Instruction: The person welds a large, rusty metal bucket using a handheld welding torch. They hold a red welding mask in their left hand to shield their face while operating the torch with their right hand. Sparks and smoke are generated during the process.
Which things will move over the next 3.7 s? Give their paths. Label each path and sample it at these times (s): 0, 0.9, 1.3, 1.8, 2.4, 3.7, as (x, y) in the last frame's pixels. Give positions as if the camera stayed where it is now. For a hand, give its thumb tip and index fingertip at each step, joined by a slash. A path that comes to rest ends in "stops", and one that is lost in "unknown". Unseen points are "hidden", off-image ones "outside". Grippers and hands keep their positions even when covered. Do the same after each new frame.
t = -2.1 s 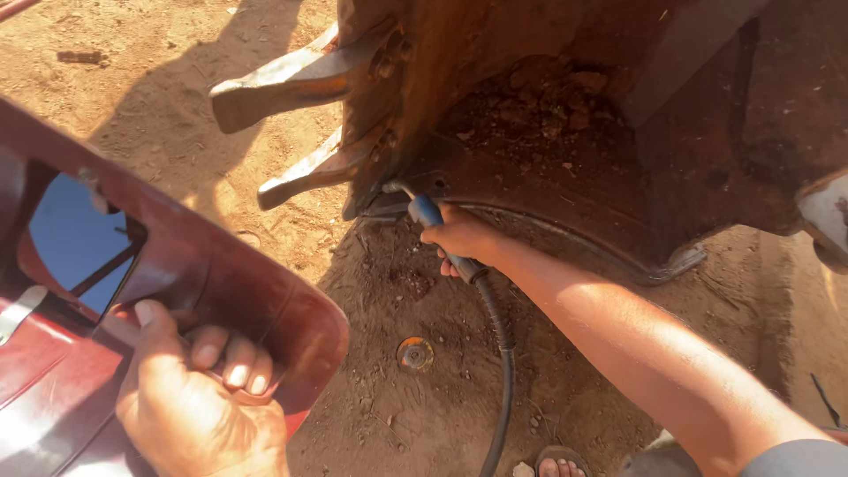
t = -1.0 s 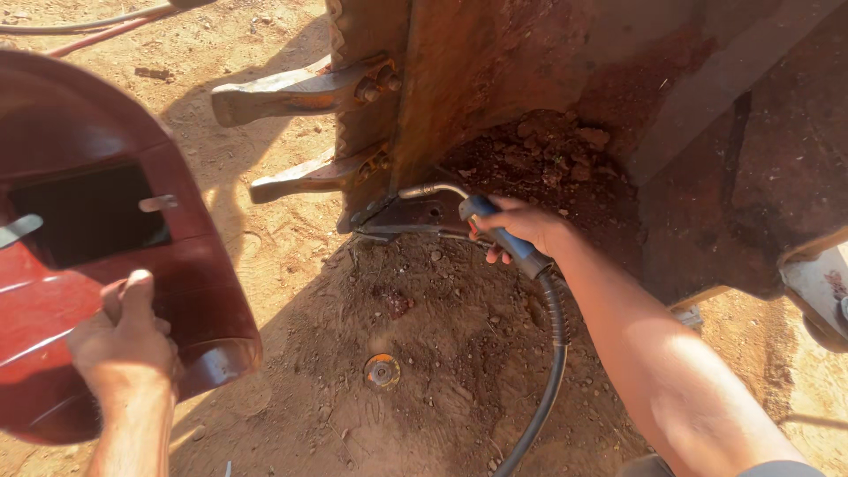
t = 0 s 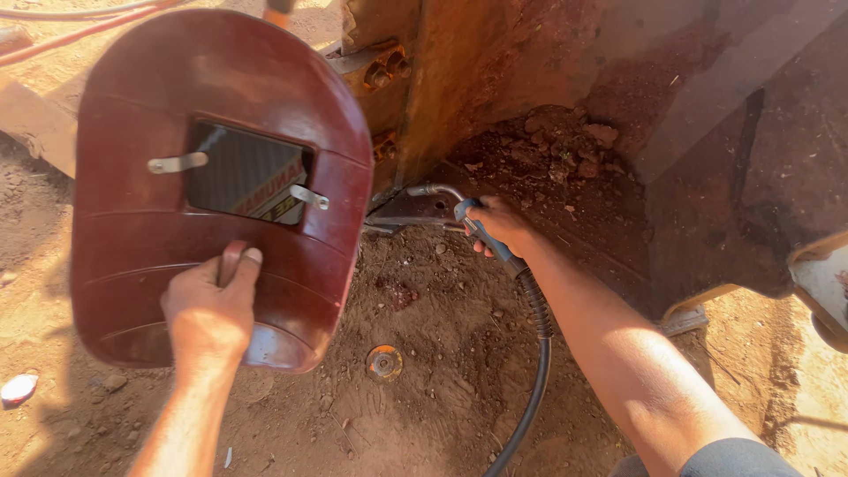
red handheld welding mask: (223, 199) (380, 252) (370, 251) (273, 213) (316, 243) (110, 197)
blue-handled welding torch with hose: (478, 224) hidden hidden (465, 218) (464, 248) (461, 222)
left hand: (250, 252)/(252, 281) (368, 274)/(358, 291) (361, 270)/(349, 289) (295, 248)/(287, 277) (303, 254)/(283, 267) (177, 202)/(196, 228)
right hand: (469, 211)/(465, 214) (454, 205)/(456, 201) (452, 207)/(453, 205) (454, 212)/(456, 211) (438, 212)/(439, 209) (450, 214)/(451, 211)

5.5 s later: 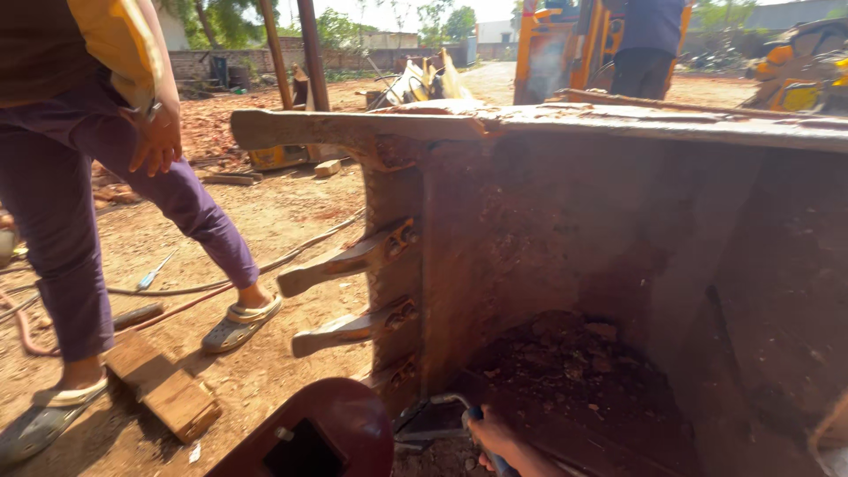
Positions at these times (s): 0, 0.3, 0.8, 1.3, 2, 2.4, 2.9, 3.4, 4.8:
red handheld welding mask: hidden hidden (364, 459) (349, 447) (325, 427) (379, 439) (378, 444) (383, 447) (325, 403)
blue-handled welding torch with hose: (480, 431) (480, 430) (498, 473) (480, 431) (488, 419) (512, 450) (512, 453) (515, 460) (508, 417)
right hand: (473, 420)/(476, 418) (470, 424)/(483, 409) (460, 427)/(466, 423) (465, 411)/(470, 410) (475, 408)/(478, 406) (472, 410)/(475, 410) (470, 410)/(471, 410) (467, 411)/(467, 411) (494, 406)/(493, 407)

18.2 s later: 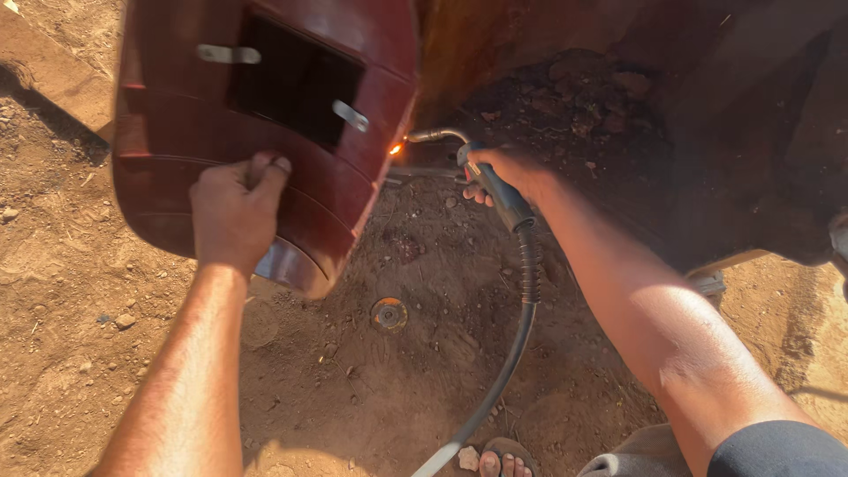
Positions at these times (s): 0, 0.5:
red handheld welding mask: (265, 119) (226, 112)
left hand: (282, 161)/(279, 188) (257, 149)/(255, 181)

